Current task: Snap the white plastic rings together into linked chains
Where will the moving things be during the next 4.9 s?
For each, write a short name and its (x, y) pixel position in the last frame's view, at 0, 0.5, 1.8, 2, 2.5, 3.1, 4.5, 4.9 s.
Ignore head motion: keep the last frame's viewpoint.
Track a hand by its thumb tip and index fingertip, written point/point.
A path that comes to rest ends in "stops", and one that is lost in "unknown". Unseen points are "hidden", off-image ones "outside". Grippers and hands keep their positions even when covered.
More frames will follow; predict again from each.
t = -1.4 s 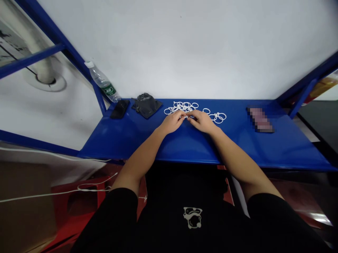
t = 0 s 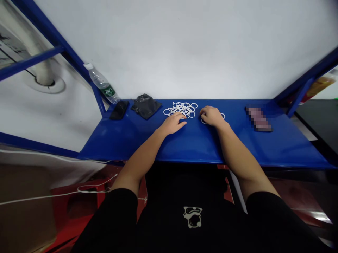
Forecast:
white plastic ring: hidden hidden (187, 122) (186, 123) (195, 119) hidden hidden hidden
left hand: (185, 122)/(186, 119) (184, 122)/(186, 119) (186, 122)/(184, 126) (185, 121)/(184, 126) (185, 122)/(185, 120) (180, 121)/(182, 121) (181, 117)/(185, 113) (180, 116)/(185, 113)
right hand: (202, 115)/(200, 115) (190, 121)/(186, 114) (189, 122)/(186, 123) (189, 122)/(185, 123) (195, 116)/(191, 119) (195, 119)/(188, 112) (195, 114)/(192, 118) (198, 114)/(193, 115)

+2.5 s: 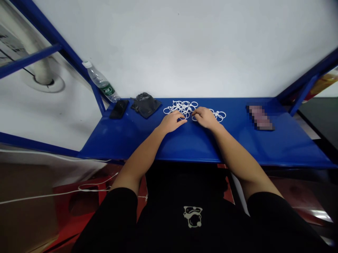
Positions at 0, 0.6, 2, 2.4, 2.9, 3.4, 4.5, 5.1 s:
left hand: (185, 121)/(185, 119) (180, 120)/(182, 119) (181, 116)/(185, 112) (180, 115)/(185, 112) (181, 116)/(185, 114) (182, 120)/(186, 119) (183, 121)/(186, 118) (186, 122)/(189, 116)
right hand: (195, 115)/(191, 117) (195, 118)/(188, 111) (195, 113)/(192, 117) (198, 112)/(193, 114) (198, 114)/(193, 112) (186, 115)/(187, 118) (196, 111)/(196, 107) (194, 114)/(192, 111)

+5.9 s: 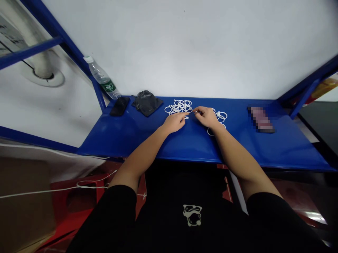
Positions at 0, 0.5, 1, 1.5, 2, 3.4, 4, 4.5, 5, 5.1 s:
white plastic ring: hidden hidden hidden hidden hidden hidden hidden (194, 109) (201, 104) (202, 104)
left hand: (183, 119)/(189, 115) (184, 120)/(188, 118) (183, 117)/(187, 116) (182, 119)/(187, 117) (181, 119)/(187, 121) (177, 115)/(181, 109) (180, 112)/(183, 105) (177, 109)/(180, 99) (178, 108)/(180, 106) (179, 109)/(180, 106)
right hand: (196, 113)/(191, 112) (199, 112)/(195, 114) (199, 112)/(194, 109) (195, 113)/(193, 113) (190, 121)/(184, 117) (193, 118)/(185, 112) (193, 113)/(190, 113) (195, 114)/(189, 113) (203, 110)/(197, 110) (205, 109)/(200, 106)

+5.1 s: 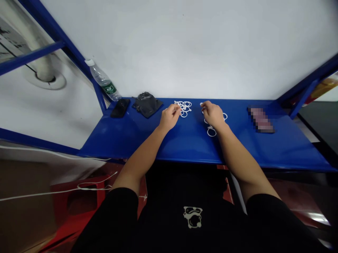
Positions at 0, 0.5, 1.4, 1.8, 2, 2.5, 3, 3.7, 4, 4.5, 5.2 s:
white plastic ring: hidden hidden (202, 105) (209, 101) (209, 101) (208, 104) (211, 101) (209, 104) (204, 107) (206, 111) hidden
white plastic ring: (184, 114) (184, 114) (190, 116) (192, 116) (206, 121) hidden hidden hidden hidden hidden hidden
left hand: (179, 110)/(180, 108) (178, 111)/(184, 105) (179, 113)/(188, 108) (189, 123)/(198, 121) (195, 127)/(200, 129) (172, 111)/(169, 113) (173, 112)/(174, 112) (181, 113)/(182, 112) (183, 114)/(185, 112) (182, 116)/(188, 115) (181, 118)/(187, 120)
right hand: (205, 110)/(199, 107) (196, 117)/(191, 111) (200, 106)/(202, 96) (212, 99)/(213, 93) (215, 96)/(209, 94) (210, 98)/(208, 95) (212, 97)/(213, 91) (213, 101)/(211, 101) (207, 107)/(203, 109) (207, 112)/(203, 111) (191, 119)/(185, 113)

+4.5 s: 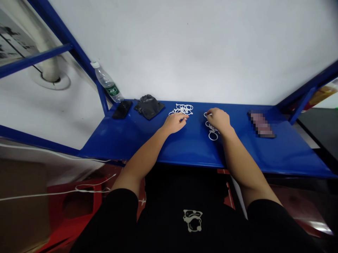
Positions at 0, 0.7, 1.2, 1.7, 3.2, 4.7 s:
left hand: (183, 119)/(189, 118) (182, 120)/(188, 123) (184, 118)/(189, 114) (178, 118)/(180, 115) (181, 120)/(187, 116) (185, 118)/(188, 116)
right hand: (208, 115)/(204, 114) (192, 122)/(186, 116) (191, 118)/(186, 111) (207, 115)/(199, 110) (201, 114)/(195, 115) (205, 115)/(199, 111)

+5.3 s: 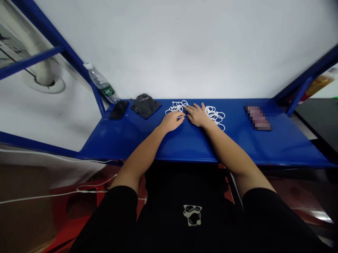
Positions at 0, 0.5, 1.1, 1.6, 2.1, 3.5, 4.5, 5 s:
left hand: (182, 118)/(186, 116) (182, 118)/(186, 116) (180, 120)/(185, 118) (178, 119)/(184, 120) (176, 115)/(182, 118) (176, 117)/(176, 113) (178, 115)/(182, 113) (179, 117)/(183, 115)
right hand: (187, 115)/(183, 108) (192, 115)/(186, 113) (192, 116)/(187, 117) (202, 109)/(197, 107) (185, 120)/(182, 118) (187, 118)/(179, 110) (189, 119)/(184, 118) (191, 116)/(187, 118)

